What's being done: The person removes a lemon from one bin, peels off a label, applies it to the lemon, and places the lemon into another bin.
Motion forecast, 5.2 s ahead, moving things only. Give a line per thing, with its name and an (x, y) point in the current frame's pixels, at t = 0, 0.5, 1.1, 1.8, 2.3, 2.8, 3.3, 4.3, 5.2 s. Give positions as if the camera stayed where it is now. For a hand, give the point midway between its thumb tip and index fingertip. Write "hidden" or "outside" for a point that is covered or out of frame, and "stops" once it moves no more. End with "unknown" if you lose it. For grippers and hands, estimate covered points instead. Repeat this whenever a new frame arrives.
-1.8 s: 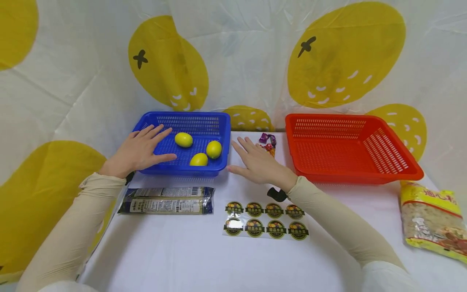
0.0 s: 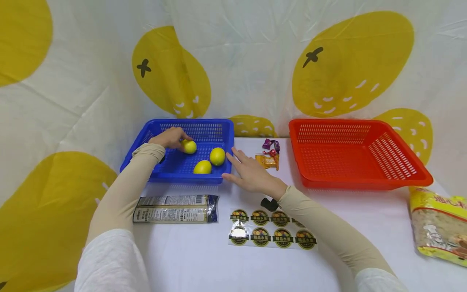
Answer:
yellow lemon: (189, 147) (190, 147) (191, 147) (194, 147) (198, 145) (218, 151) (243, 168) (265, 190) (266, 190)
left hand: (193, 146) (194, 147) (195, 147) (198, 147) (204, 146) (222, 151) (249, 170) (272, 191) (269, 190)

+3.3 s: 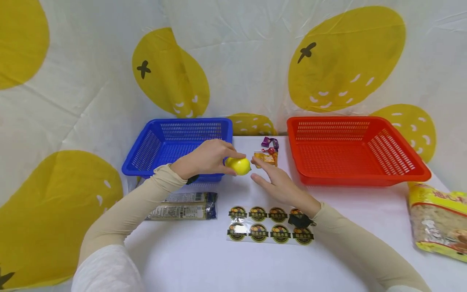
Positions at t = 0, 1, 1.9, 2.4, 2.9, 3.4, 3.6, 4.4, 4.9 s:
yellow lemon: (240, 165) (262, 187) stops
left hand: (246, 168) (269, 188) (267, 187) (264, 183) (264, 180) (264, 179) (264, 179) (257, 181) (251, 195)
right hand: (256, 168) (269, 186) (271, 186) (272, 183) (272, 178) (272, 178) (272, 178) (278, 182) (284, 199)

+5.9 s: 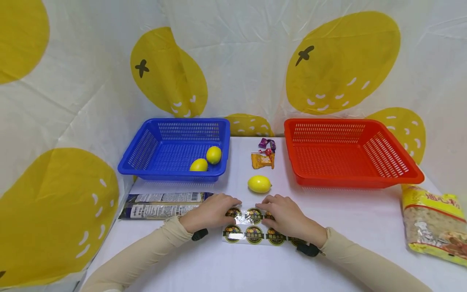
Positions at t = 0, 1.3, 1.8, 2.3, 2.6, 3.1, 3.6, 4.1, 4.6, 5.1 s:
left hand: (243, 214) (250, 211) (258, 213) (258, 213) (257, 214) (257, 216) (257, 219) (254, 214) (252, 212) (251, 209)
right hand: (264, 216) (265, 217) (265, 216) (265, 216) (265, 216) (264, 216) (263, 217) (264, 218) (264, 218) (269, 208)

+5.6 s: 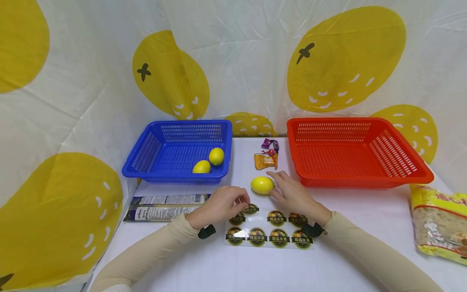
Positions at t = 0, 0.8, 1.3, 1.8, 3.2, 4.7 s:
round black and gold sticker label: (251, 209) (251, 209) (250, 209) (251, 209) (264, 189) (264, 190)
left hand: (253, 206) (253, 206) (252, 206) (253, 206) (264, 187) (267, 185)
right hand: (273, 183) (273, 187) (271, 187) (268, 185) (268, 192) (267, 193)

